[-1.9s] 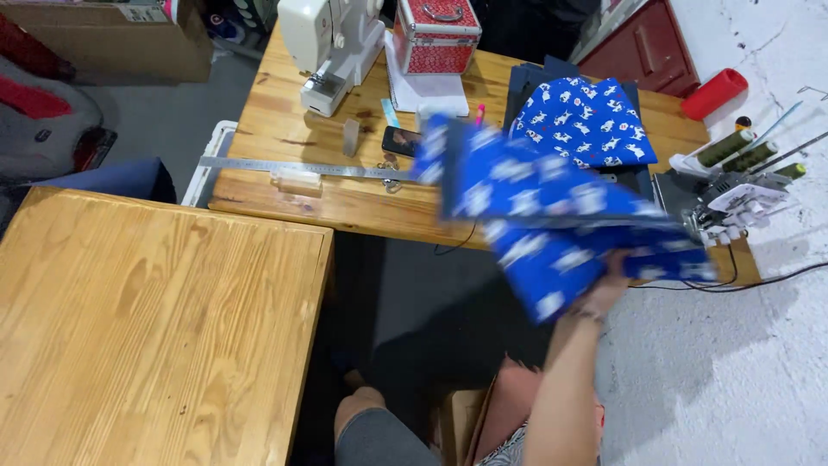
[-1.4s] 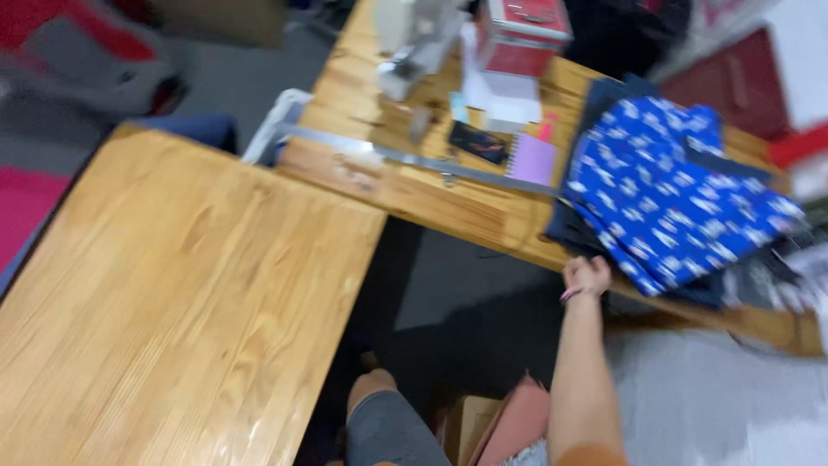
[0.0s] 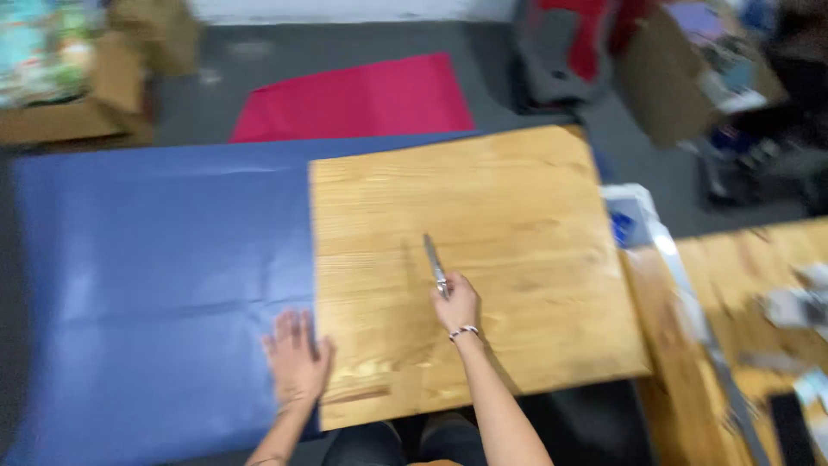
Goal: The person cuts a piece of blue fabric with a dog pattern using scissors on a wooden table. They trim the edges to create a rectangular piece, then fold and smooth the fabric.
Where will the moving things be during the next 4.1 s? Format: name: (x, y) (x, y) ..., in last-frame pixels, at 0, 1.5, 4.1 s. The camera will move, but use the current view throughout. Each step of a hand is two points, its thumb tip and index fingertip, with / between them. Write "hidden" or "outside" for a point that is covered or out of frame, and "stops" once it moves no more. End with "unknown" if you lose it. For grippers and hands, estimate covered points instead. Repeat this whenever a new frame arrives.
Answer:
navy blue coated fabric sheet: (162, 298) (207, 248) hidden
large metal scissors: (437, 268) (711, 367) (711, 367)
left hand: (326, 341)/(306, 311) (283, 314)/(273, 303) unknown
right hand: (437, 292)/(443, 286) (575, 196)/(583, 186) (454, 400)/(466, 403)

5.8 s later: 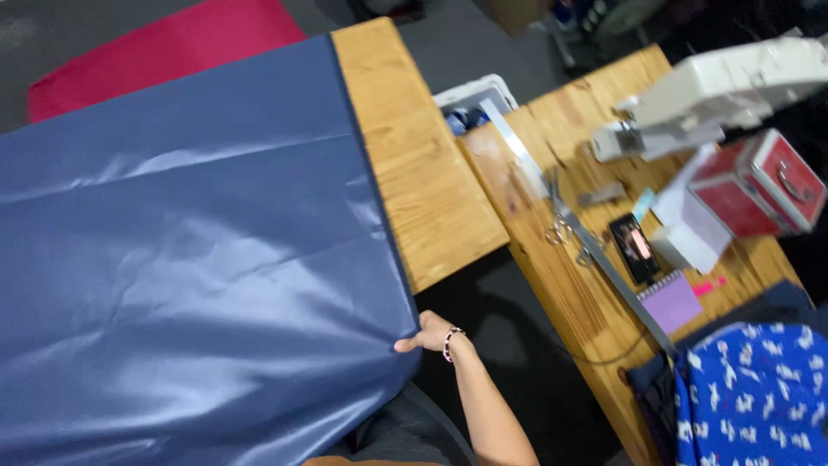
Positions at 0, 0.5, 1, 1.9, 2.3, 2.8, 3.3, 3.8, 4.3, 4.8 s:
navy blue coated fabric sheet: (194, 265) (164, 288) (135, 314) (241, 248) (205, 268) (167, 258) (159, 251) (184, 261) (202, 273) (425, 218)
right hand: (394, 351)/(401, 335) (417, 318)/(425, 312) (365, 183)/(390, 189) (420, 69)/(443, 68) (435, 155)/(448, 142) (390, 179)/(421, 146) (357, 148)/(394, 115) (415, 226)/(424, 197) (427, 252)/(434, 220) (440, 282)/(448, 253)

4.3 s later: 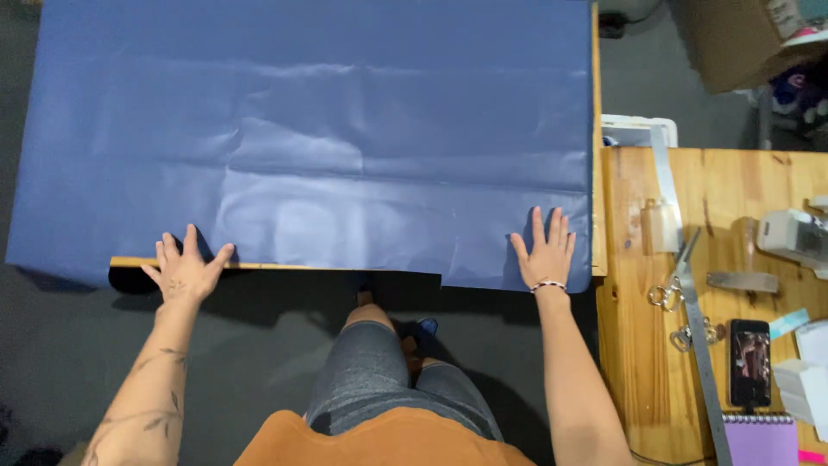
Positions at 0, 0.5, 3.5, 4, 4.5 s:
navy blue coated fabric sheet: (317, 149) (284, 147) stops
round blue dog-print fabric: hidden hidden outside outside (748, 314)
left hand: (231, 246)/(194, 227) (383, 273)/(363, 229) unknown
right hand: (512, 237)/(535, 210) (509, 271)/(531, 249) outside outside outside

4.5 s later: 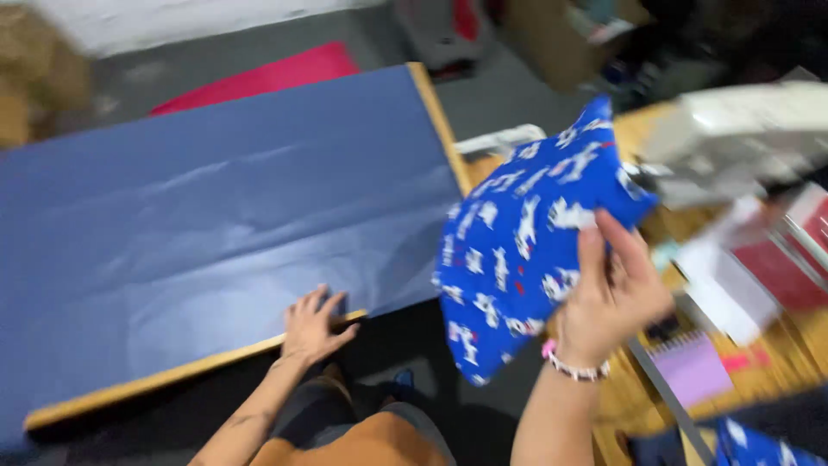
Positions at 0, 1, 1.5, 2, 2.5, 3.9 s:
round blue dog-print fabric: (530, 239) (283, 191) (299, 198) (268, 32) (278, 203) (250, 182)
left hand: (355, 327)/(343, 295) (308, 296)/(305, 302) (211, 131)/(121, 94) (59, 70)/(60, 65) (172, 314)/(185, 308) (206, 121)/(186, 88)
right hand: (585, 229)/(600, 217) (314, 265)/(309, 261) (376, 161)/(374, 165) outside (416, 220)/(399, 213) (407, 253)/(396, 232)

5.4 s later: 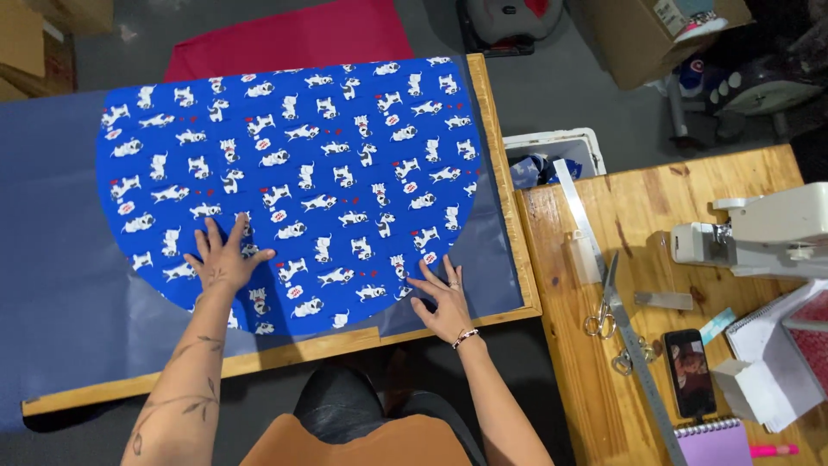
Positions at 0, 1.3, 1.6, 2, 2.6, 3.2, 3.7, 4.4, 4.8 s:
round blue dog-print fabric: (291, 194) (308, 188) (291, 177) stops
left hand: (274, 251)/(243, 216) (318, 319)/(316, 295) (311, 321)/(309, 293) (308, 324)/(303, 299) (440, 112)/(450, 94) (453, 101)/(466, 77) (452, 103)/(464, 78) (445, 100)/(453, 75) (375, 110)/(366, 76)
right hand: (414, 301)/(406, 281) (416, 296)/(418, 271) (395, 194)/(417, 164) (420, 121)/(451, 100) (425, 131)/(450, 105) stops

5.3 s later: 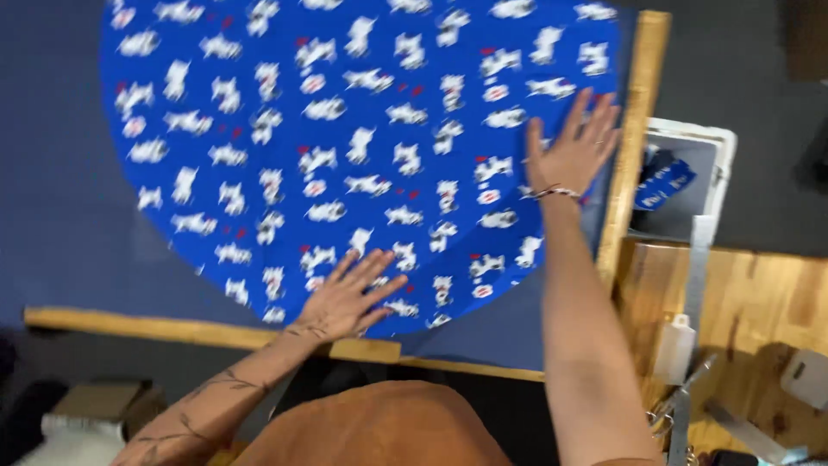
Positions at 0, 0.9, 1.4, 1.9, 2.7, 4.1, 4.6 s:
left hand: (394, 313)/(410, 279) (306, 314)/(310, 286) (308, 315)/(310, 288) (373, 266)/(365, 250) (462, 296)/(470, 247) (335, 324)/(333, 297) (324, 320)/(325, 297)
right hand: (531, 121)/(586, 88) (551, 113)/(600, 86) (549, 115)/(600, 87) (530, 123)/(592, 87) (533, 122)/(587, 89) (422, 288)/(466, 248) (605, 312)/(655, 319)

